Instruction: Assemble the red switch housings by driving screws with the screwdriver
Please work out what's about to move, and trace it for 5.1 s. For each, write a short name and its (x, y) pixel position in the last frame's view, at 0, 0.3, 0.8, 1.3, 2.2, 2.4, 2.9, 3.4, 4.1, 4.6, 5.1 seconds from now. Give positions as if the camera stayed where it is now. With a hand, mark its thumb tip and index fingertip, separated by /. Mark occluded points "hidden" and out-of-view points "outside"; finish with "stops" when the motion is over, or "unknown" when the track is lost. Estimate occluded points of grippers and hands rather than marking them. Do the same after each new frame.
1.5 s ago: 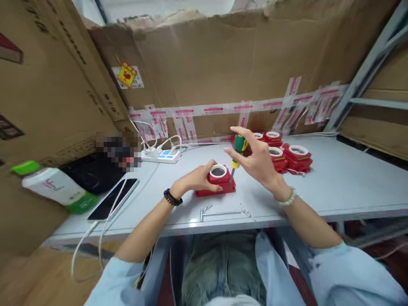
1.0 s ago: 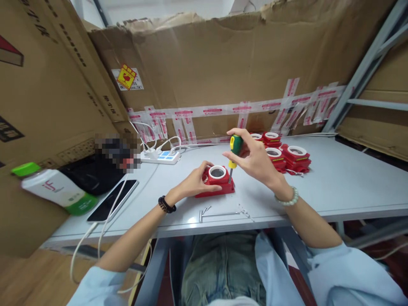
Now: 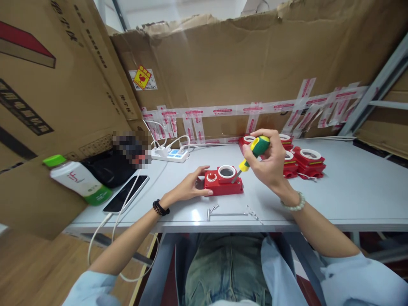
green and yellow screwdriver: (252, 155) (236, 161) (231, 169) (234, 170) (234, 169) (234, 170) (236, 169) (258, 162) (234, 175) (239, 172) (242, 166)
red switch housing with white ring: (223, 181) (223, 181) (224, 180) (227, 181) (226, 182) (226, 182) (230, 182) (238, 179) (232, 180) (236, 180) (238, 180)
small silver screw: (216, 207) (216, 207) (216, 207) (216, 207) (216, 207) (216, 207) (216, 207) (216, 207) (217, 207) (221, 205) (219, 198)
left hand: (213, 193)/(212, 168) (208, 191)/(204, 179) (209, 187)/(207, 183) (208, 188)/(208, 179) (217, 181)/(207, 192) (217, 184)/(205, 194) (221, 193)/(222, 174) (230, 187)/(228, 169) (226, 187)/(226, 175) (228, 187)/(228, 171) (230, 187)/(228, 170)
right hand: (245, 147)/(253, 138) (221, 173)/(220, 156) (222, 185)/(221, 167) (227, 187)/(223, 171) (228, 187)/(225, 172) (228, 187)/(225, 173) (232, 186)/(228, 171) (254, 140)/(254, 153) (226, 168)/(235, 174) (233, 158)/(243, 166) (237, 153)/(246, 161)

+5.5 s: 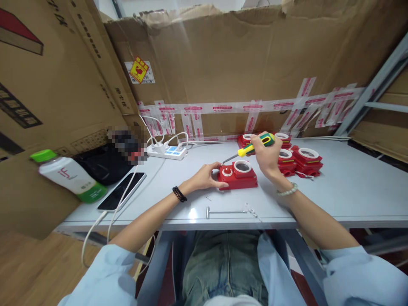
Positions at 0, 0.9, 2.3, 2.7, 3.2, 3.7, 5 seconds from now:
green and yellow screwdriver: (252, 147) (246, 149) (224, 142) (224, 142) (223, 142) hidden (225, 142)
right hand: (251, 135)/(255, 143) (242, 139)/(247, 146) (218, 137)/(217, 121) (217, 138)/(218, 125) (222, 134)/(219, 121) unknown

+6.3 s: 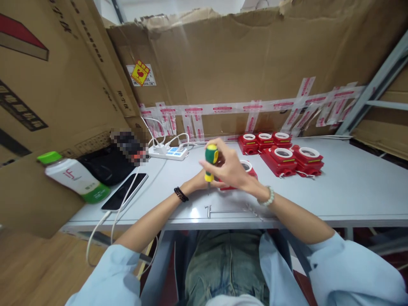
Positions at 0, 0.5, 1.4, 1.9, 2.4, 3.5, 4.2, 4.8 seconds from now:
green and yellow screwdriver: (210, 163) (201, 177) (237, 145) (235, 147) (234, 148) (233, 147) (228, 150) (226, 150)
small silver screw: (207, 207) (206, 207) (225, 179) (224, 179) (225, 179) (224, 180) hidden hidden
right hand: (202, 161)/(207, 149) (191, 178)/(194, 166) (228, 140)/(237, 131) (226, 142)/(234, 133) (224, 146)/(230, 136) (225, 140)/(230, 132) (222, 148)/(222, 132) (220, 150)/(220, 133)

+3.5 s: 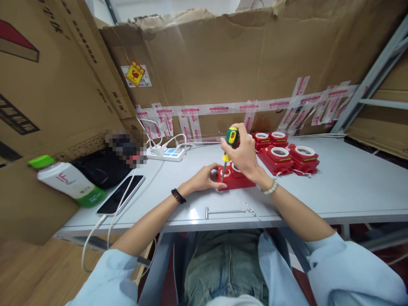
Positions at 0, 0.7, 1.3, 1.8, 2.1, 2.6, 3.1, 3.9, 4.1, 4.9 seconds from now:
green and yellow screwdriver: (229, 147) (224, 150) stops
left hand: (227, 187)/(224, 171) (227, 186)/(223, 172) (227, 182)/(224, 166) (227, 172)/(222, 173) (226, 172)/(221, 172) (225, 171)/(220, 173) stops
right hand: (222, 140)/(227, 133) (218, 149)/(218, 133) (217, 150)/(216, 134) (217, 151)/(215, 129) (215, 151)/(217, 128) (217, 151)/(216, 131) (215, 154)/(214, 130) (216, 154)/(214, 132) (212, 154)/(219, 136) (214, 155)/(220, 136)

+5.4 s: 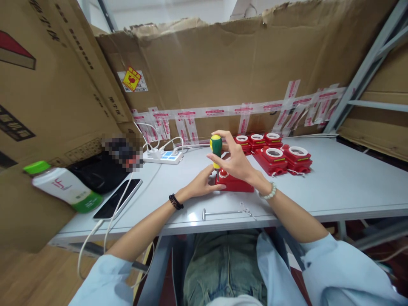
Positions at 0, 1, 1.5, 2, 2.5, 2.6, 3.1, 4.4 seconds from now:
green and yellow screwdriver: (217, 153) (256, 207) (257, 170) (245, 166) (246, 165) (246, 165) (246, 164) (242, 159)
red switch housing with white ring: (234, 181) (217, 177) (216, 177) (208, 161) stops
left hand: (226, 186)/(224, 170) (219, 186)/(218, 161) (223, 185)/(225, 162) (211, 173)/(206, 147) stops
right hand: (209, 156)/(213, 137) (253, 214)/(262, 215) (249, 178)/(255, 180) (227, 165)/(231, 168) (229, 164)/(231, 166) (230, 164)/(230, 165) (227, 165)/(229, 163) (224, 161)/(228, 161)

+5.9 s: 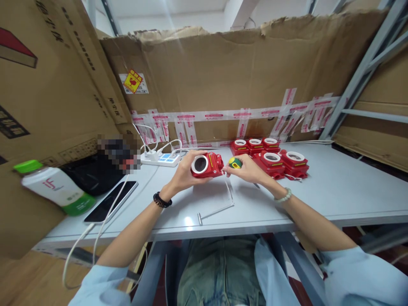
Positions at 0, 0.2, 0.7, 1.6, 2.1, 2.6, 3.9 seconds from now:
green and yellow screwdriver: (238, 165) (238, 163) (245, 160) (246, 158) (242, 158) (237, 168) (224, 184)
red switch housing with white ring: (207, 166) (206, 164) (207, 167) (218, 199) (214, 181) (211, 179) (199, 170)
small metal hammer with chain: (217, 212) (217, 211) (217, 211) (238, 204) (232, 188) (229, 186) (209, 191)
left hand: (211, 178)/(207, 153) (211, 175)/(205, 151) (211, 176)/(204, 151) (228, 206)/(223, 180) (223, 188)/(223, 166) (219, 186)/(221, 164) (208, 174)/(206, 156)
right hand: (222, 170)/(229, 175) (221, 168)/(228, 171) (229, 166)/(231, 166) (233, 162)/(234, 162) (232, 162)/(232, 161) (233, 176)/(234, 178) (226, 190)/(223, 190)

